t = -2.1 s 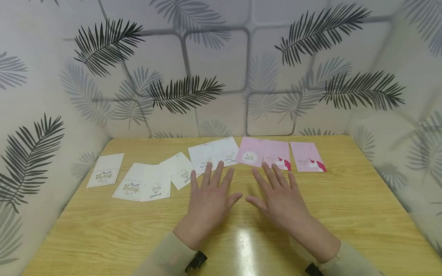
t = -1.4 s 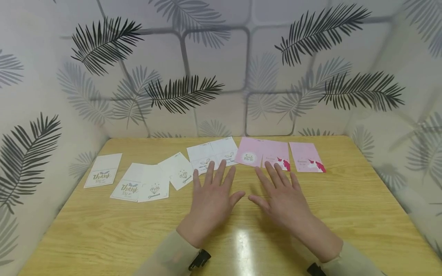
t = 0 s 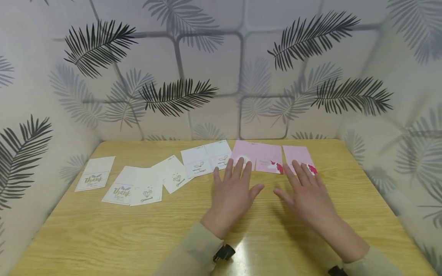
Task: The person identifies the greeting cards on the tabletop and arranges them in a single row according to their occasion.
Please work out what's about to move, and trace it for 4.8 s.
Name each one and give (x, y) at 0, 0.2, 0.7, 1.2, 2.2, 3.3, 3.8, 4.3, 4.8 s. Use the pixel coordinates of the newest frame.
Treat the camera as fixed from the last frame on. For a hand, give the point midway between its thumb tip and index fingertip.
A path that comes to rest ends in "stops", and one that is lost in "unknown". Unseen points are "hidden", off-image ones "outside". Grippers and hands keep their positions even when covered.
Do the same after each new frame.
left hand: (254, 170) (258, 170) (266, 169) (276, 168) (287, 166) (292, 174) stops
right hand: (277, 174) (282, 174) (293, 171) (303, 169) (314, 165) (313, 163) (311, 166) (311, 169) (310, 170)

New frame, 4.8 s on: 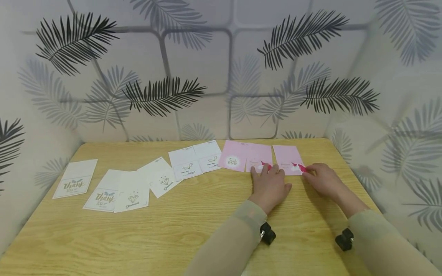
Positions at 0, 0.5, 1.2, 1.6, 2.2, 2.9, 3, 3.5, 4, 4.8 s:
pink unicorn greeting card: (289, 159) (289, 159) (289, 160) (290, 160) (294, 157) (311, 163) (312, 161) (320, 165) stops
left hand: (282, 175) (282, 175) (283, 174) (283, 174) (284, 167) (300, 172) (302, 174) (312, 179) (315, 181) (316, 184)
right hand: (300, 169) (301, 169) (302, 169) (302, 169) (304, 165) (323, 168) (325, 169) (333, 173) (337, 175) (336, 175)

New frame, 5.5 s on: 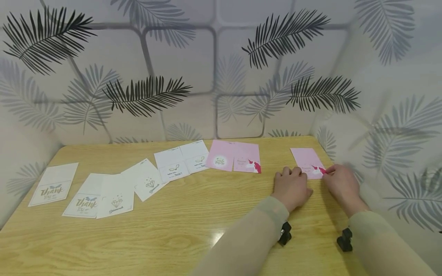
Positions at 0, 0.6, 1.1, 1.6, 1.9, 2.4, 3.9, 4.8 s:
left hand: (303, 181) (304, 182) (305, 179) (290, 169) (274, 163) (247, 158) (237, 166) (237, 166)
right hand: (320, 173) (321, 172) (321, 171) (311, 164) (299, 160) (277, 159) (257, 159) (256, 156)

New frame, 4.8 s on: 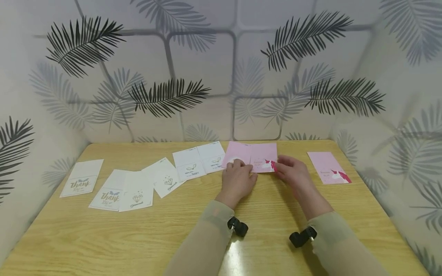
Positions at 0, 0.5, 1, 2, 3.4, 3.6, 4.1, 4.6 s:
pink unicorn greeting card: (264, 158) (264, 158) (267, 156) (277, 156) (299, 166) stops
left hand: (253, 168) (253, 168) (252, 161) (264, 168) (290, 172) (290, 173) (291, 174) (291, 177)
right hand: (273, 158) (272, 159) (276, 158) (288, 159) (311, 172) (311, 174) stops

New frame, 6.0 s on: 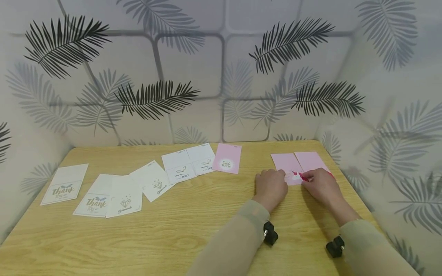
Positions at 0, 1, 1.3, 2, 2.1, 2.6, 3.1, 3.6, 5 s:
left hand: (280, 177) (278, 172) (270, 164) (233, 158) (229, 158) (218, 158) (214, 160) (216, 163) (217, 164)
right hand: (297, 176) (298, 174) (292, 170) (266, 163) (262, 163) (246, 161) (241, 163) stops

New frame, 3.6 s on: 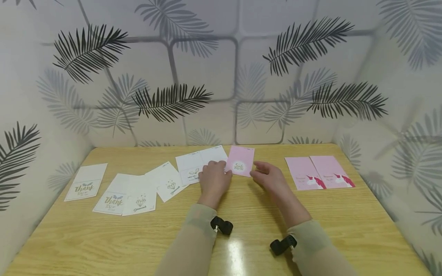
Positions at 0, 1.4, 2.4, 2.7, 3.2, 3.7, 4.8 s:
pink greeting card with white circle: (240, 161) (240, 161) (240, 159) (241, 155) (250, 152) (260, 155) (276, 169)
left hand: (229, 165) (229, 166) (229, 160) (229, 156) (235, 157) (246, 161) (266, 175)
right hand: (251, 165) (251, 165) (252, 165) (254, 164) (261, 161) (271, 164) (290, 176)

